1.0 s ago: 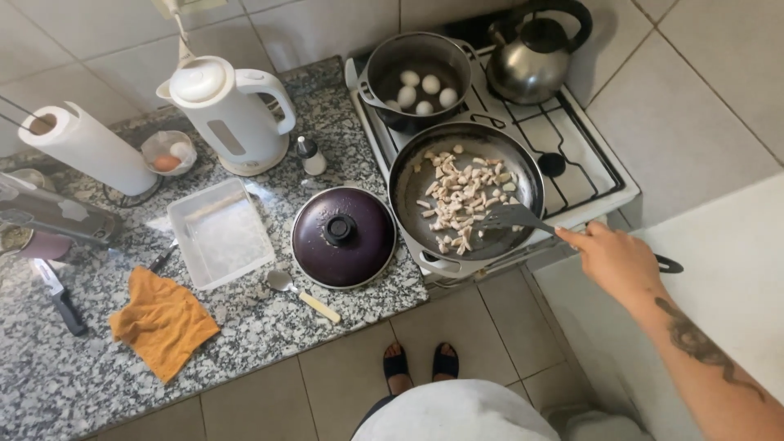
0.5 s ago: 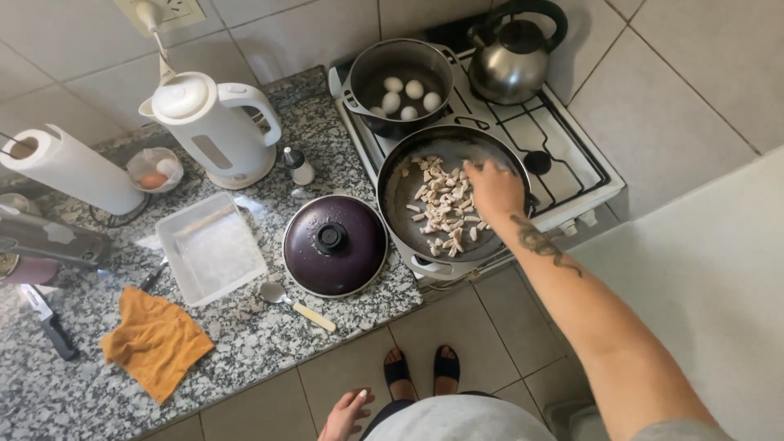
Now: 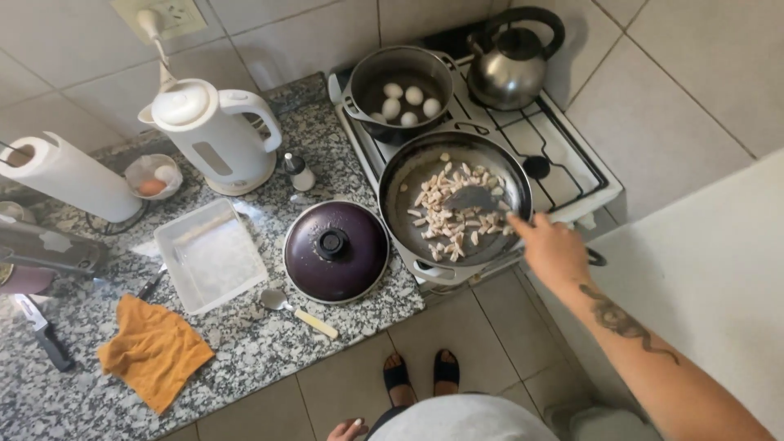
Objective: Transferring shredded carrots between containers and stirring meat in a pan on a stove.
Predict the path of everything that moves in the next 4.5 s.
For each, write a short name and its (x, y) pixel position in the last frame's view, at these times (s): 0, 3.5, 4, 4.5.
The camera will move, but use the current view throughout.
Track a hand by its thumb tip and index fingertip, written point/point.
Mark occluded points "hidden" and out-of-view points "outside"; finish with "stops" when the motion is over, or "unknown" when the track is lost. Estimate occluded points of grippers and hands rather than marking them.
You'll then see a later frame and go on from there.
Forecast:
dark slotted spatula: (521, 223) (554, 203) (542, 188) (546, 220)
right hand: (536, 236)/(511, 210) (575, 220)/(554, 211) (554, 198)/(540, 192) (558, 232)/(531, 217)

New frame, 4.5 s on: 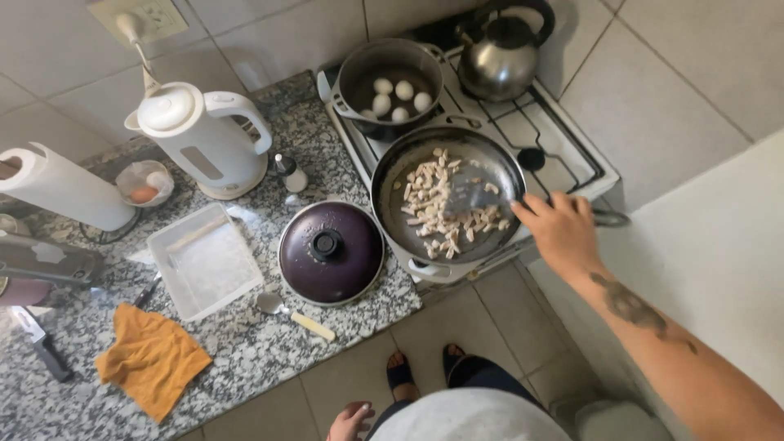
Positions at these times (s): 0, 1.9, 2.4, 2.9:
dark slotted spatula: (529, 208) (294, 272) (197, 297) hidden
right hand: (541, 220)/(514, 206) (302, 297)/(299, 266) (216, 322)/(204, 299) (92, 369)/(72, 356)

